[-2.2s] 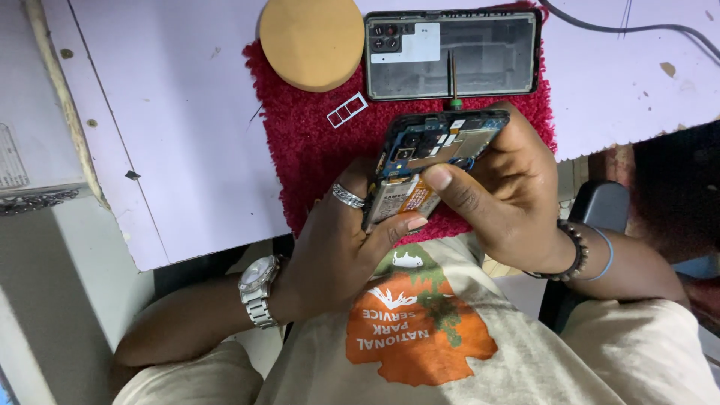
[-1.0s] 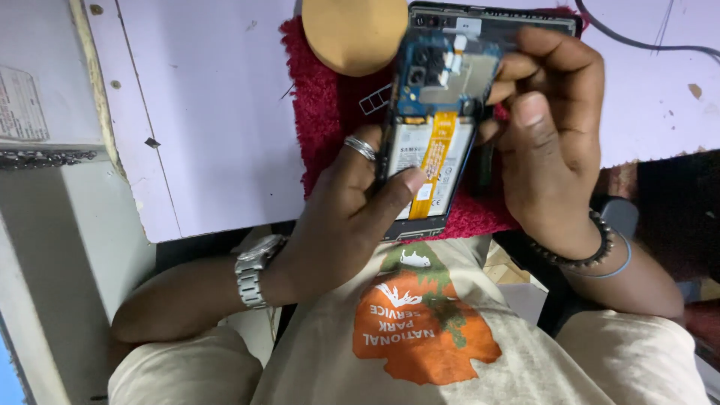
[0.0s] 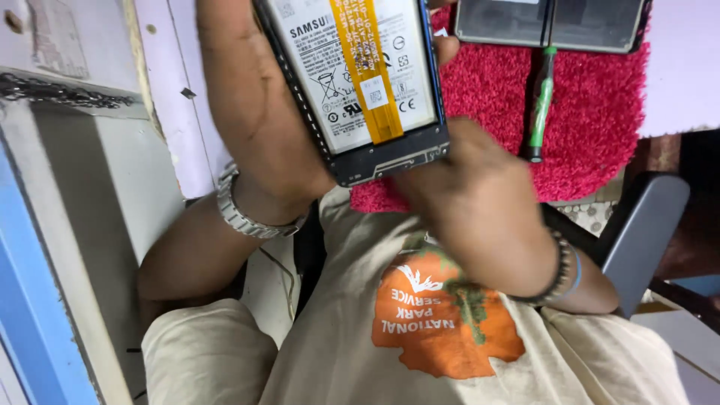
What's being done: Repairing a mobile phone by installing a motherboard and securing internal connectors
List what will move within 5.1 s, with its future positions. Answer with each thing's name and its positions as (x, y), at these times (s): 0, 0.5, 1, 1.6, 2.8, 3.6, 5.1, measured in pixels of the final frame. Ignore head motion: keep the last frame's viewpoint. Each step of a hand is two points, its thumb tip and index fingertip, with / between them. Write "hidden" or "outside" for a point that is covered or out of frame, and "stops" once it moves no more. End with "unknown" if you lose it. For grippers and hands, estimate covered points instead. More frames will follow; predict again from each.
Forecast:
opened smartphone with exposed battery: (358, 62) (420, 86) (424, 101) (474, 74) (452, 71) (454, 70) (466, 86)
small orange flex cable: hidden (462, 126) (438, 110) (437, 101) (429, 101) (431, 104) (437, 121)
left hand: (254, 31)/outside (358, 85)/(379, 24) (412, 26)/outside (401, 50)/(412, 20) (388, 52)/(404, 25) (388, 54)/(403, 22) (391, 58)/(404, 35)
right hand: (390, 176)/(410, 166) (475, 146)/(482, 133) (453, 113)/(461, 98) (448, 116)/(453, 114) (424, 135)/(424, 115) (427, 131)/(426, 113) (565, 354)/(554, 357)

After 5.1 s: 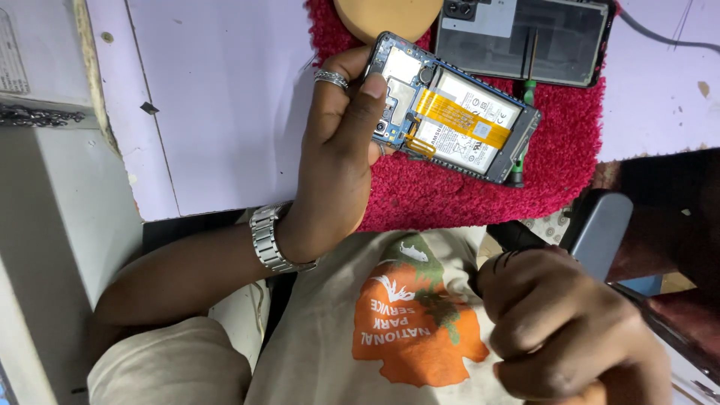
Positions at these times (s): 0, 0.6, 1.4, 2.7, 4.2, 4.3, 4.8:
opened smartphone with exposed battery: (448, 113) (450, 86) (496, 138) (499, 154) (495, 193) (490, 181) (416, 98)
small orange flex cable: (420, 145) (410, 134) (504, 152) (489, 168) (477, 207) (478, 184) (419, 95)
left hand: (376, 83)/(387, 59) (355, 37)/outside (470, 190)/(501, 104) (460, 150)/(463, 173) (467, 216)/(458, 219) (466, 212)/(452, 163) (385, 100)/(456, 31)
right hand: (554, 389)/(536, 381) (443, 179)/(589, 57) (544, 201)/(544, 107) (526, 213)/(514, 139) (498, 267)/(502, 144) (488, 228)/(502, 124) (379, 205)/(447, 110)

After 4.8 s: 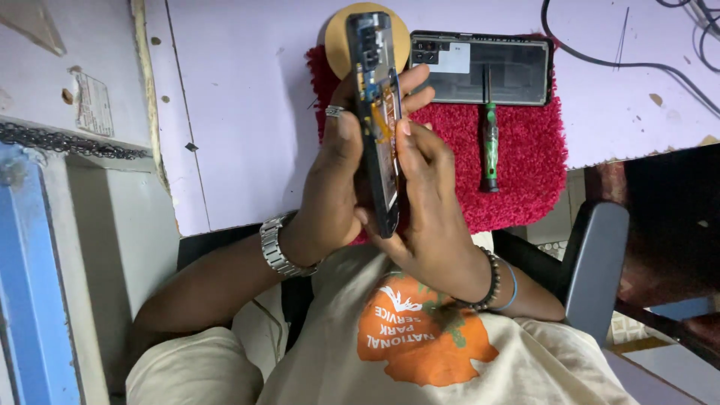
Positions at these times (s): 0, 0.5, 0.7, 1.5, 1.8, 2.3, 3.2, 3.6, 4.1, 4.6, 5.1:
opened smartphone with exposed battery: (377, 121) (337, 118) (329, 112) (330, 106) (222, 73) (381, 154) (393, 153) (397, 156) (405, 154) (407, 161) (407, 164)
green and black screwdriver: (489, 129) (489, 129) (489, 129) (504, 104) (512, 87) (486, 92) (496, 104) stops
black plastic motherboard cover: hidden hidden hidden hidden hidden hidden hidden hidden (443, 81) (432, 110) (425, 116)
small orange flex cable: (379, 119) (319, 117) (313, 106) (290, 106) (170, 88) (358, 133) (373, 139) (375, 144) hidden hidden hidden
left hand: (342, 121)/(404, 73) (286, 95)/(377, 66) (279, 82)/(369, 57) (266, 69)/(374, 37) (147, 47)/outside (333, 101)/(422, 107) (358, 110)/(416, 95) (357, 107)/(423, 96) (408, 136)/(420, 115) (409, 146)/(417, 126) (411, 146)/(420, 133)
right hand: (362, 210)/(404, 129) (363, 238)/(375, 149) (401, 196)/(411, 144) (492, 126)/(510, 87) (500, 97)/(526, 75) (474, 114)/(503, 89) outside unknown

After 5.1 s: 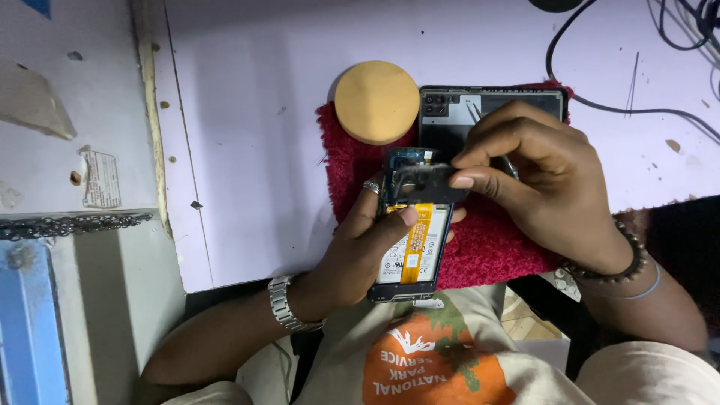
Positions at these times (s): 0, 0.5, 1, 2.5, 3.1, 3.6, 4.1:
opened smartphone with exposed battery: (412, 227) (414, 227) (419, 233) (405, 219) (408, 222) (403, 252) (396, 256)
black plastic motherboard cover: (429, 185) (424, 181) (428, 189) (413, 177) (415, 179) (422, 222) (429, 215)
left hand: (415, 212)/(424, 192) (414, 216)/(422, 199) (417, 224)/(418, 202) (390, 184)/(397, 171) (395, 189)/(393, 179) (407, 240)/(401, 214) (401, 222)/(412, 185)
right hand: (454, 178)/(461, 167) (442, 168)/(448, 157) (434, 185)/(440, 148) (421, 197)/(422, 174) (422, 200)/(425, 178) (441, 226)/(435, 208) (444, 199)/(443, 224)

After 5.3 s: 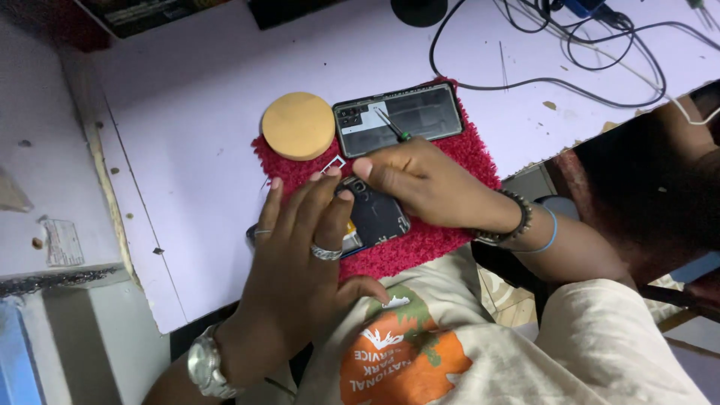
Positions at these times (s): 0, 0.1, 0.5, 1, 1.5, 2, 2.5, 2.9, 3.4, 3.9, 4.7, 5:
opened smartphone with exposed battery: (343, 223) (350, 228) (330, 239) (330, 225) stops
green and black screwdriver: (403, 137) (403, 137) (415, 146) (417, 71) (409, 71) (413, 64) (412, 62) (437, 100) (414, 109) (414, 111) (416, 110) (430, 129)
black plastic motherboard cover: (378, 210) (381, 216) (375, 228) (378, 211) stops
left hand: (391, 296)/(348, 199) (388, 280)/(350, 199) (368, 264)/(359, 203) (376, 270)/(369, 199) (399, 242)/(366, 200) (403, 240)/(368, 200) (401, 238)/(367, 201) (388, 226)/(377, 199) (377, 223)/(378, 199) stops
right hand: (357, 171)/(398, 193) (356, 174)/(403, 205) (419, 170)/(458, 143) (412, 91)/(420, 76) (430, 47)/(446, 31) (427, 50)/(456, 29) (419, 47)/(443, 39) (432, 94)/(435, 106) (423, 107)/(445, 63) (421, 106)/(445, 66) (422, 110)/(451, 66) (445, 126)/(448, 109)

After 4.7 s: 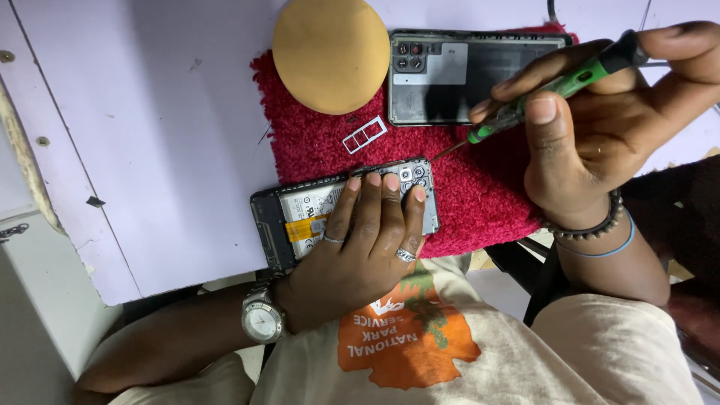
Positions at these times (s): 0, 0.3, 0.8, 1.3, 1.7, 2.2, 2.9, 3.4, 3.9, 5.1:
green and black screwdriver: (540, 98) (540, 128) (503, 174) (503, 151) (494, 157) (490, 167) (488, 151) (493, 148) (491, 163) (499, 160)
left hand: (409, 218)/(419, 190) (411, 220)/(420, 190) (417, 226)/(421, 190) (412, 223)/(420, 190) (416, 220)/(417, 193) (419, 224)/(422, 192) (428, 226)/(423, 187) (429, 229)/(424, 186) (425, 224)/(420, 186) (430, 233)/(426, 188)
right hand: (542, 95)/(647, 42) (560, 124)/(587, 107) (476, 184)/(554, 166) (454, 193)/(510, 134) (439, 202)/(498, 153) (473, 192)/(525, 164) (445, 189)/(498, 130) (457, 192)/(500, 133) (448, 193)/(520, 130) (446, 185)/(532, 109)

